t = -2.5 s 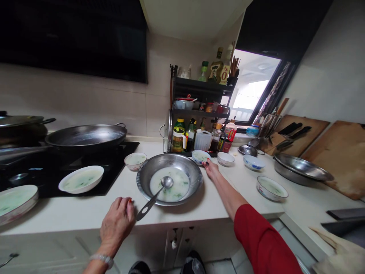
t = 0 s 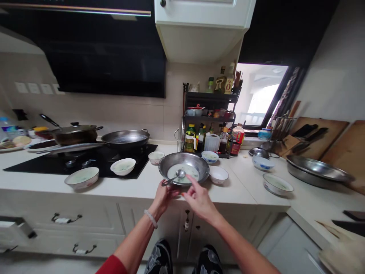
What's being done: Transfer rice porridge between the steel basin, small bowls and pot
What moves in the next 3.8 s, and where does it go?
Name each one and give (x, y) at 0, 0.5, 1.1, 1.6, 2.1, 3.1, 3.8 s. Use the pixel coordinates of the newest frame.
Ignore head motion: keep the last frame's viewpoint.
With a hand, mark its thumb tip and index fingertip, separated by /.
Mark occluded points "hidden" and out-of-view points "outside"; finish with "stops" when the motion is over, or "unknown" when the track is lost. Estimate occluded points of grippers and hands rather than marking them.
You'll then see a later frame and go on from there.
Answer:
long-handled steel ladle: (174, 178) (180, 175) (198, 179) (202, 171) (197, 173) (189, 175) (212, 177)
left hand: (172, 181)/(172, 180) (173, 177)/(176, 176) (166, 177)/(169, 173) (167, 178)/(168, 174) (168, 179)/(167, 176) (168, 180)/(168, 177) (172, 182)/(171, 178)
right hand: (186, 191)/(186, 175) (183, 177)/(180, 175) (207, 180)/(203, 178) (209, 178)/(203, 173) (208, 179)/(201, 176) (202, 177)/(194, 175) (225, 173)/(223, 174)

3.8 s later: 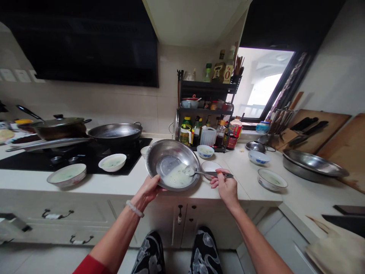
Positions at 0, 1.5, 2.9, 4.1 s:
long-handled steel ladle: (205, 174) (228, 170) (208, 170) (228, 172)
right hand: (218, 170)/(216, 171) (237, 178)/(233, 175) (222, 167)/(223, 168) (235, 179)/(230, 175)

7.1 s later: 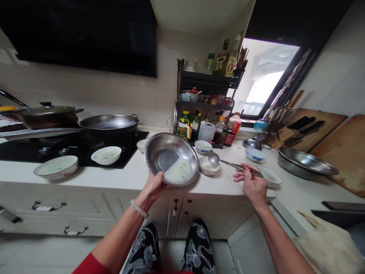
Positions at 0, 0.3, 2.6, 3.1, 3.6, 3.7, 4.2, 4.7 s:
long-handled steel ladle: (231, 164) (217, 165) (228, 170) (213, 165) (202, 166) (204, 166) (205, 167) (207, 166)
right hand: (244, 167)/(241, 165) (234, 163)/(234, 164) (238, 180)/(235, 176) (229, 167)/(227, 166) (215, 165)/(214, 166) (217, 163)/(217, 165) (218, 162)/(219, 165) (222, 162)/(224, 164)

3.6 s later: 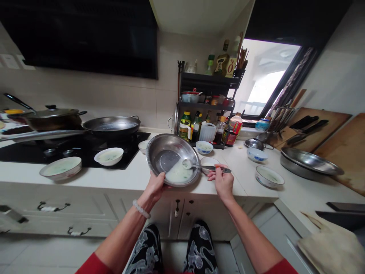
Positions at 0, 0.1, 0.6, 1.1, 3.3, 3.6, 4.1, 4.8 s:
long-handled steel ladle: (204, 167) (205, 167) (206, 168) (208, 167) (205, 168) (205, 169) (206, 170) (217, 164)
right hand: (216, 165)/(215, 166) (218, 163)/(218, 165) (219, 163)/(220, 165) (224, 163)/(225, 165) (218, 164)/(219, 166) (218, 164)/(219, 166) (220, 165)/(221, 167) (234, 163)/(236, 163)

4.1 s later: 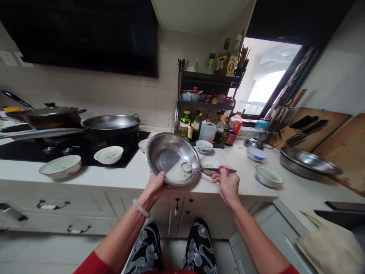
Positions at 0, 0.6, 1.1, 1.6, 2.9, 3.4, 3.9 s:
long-handled steel ladle: (206, 169) (217, 163) (230, 165) (230, 168) (207, 168) stops
right hand: (220, 164)/(221, 166) (234, 162)/(236, 163) (241, 166)/(240, 164) (239, 176)/(236, 172) (221, 165)/(220, 167) stops

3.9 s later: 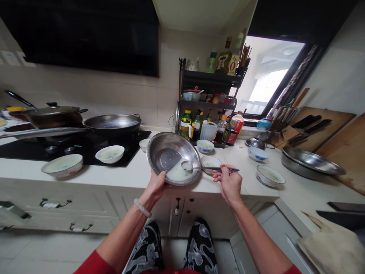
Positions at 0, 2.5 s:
long-handled steel ladle: (207, 168) (237, 168)
right hand: (221, 163)/(223, 166) (249, 171)/(249, 170)

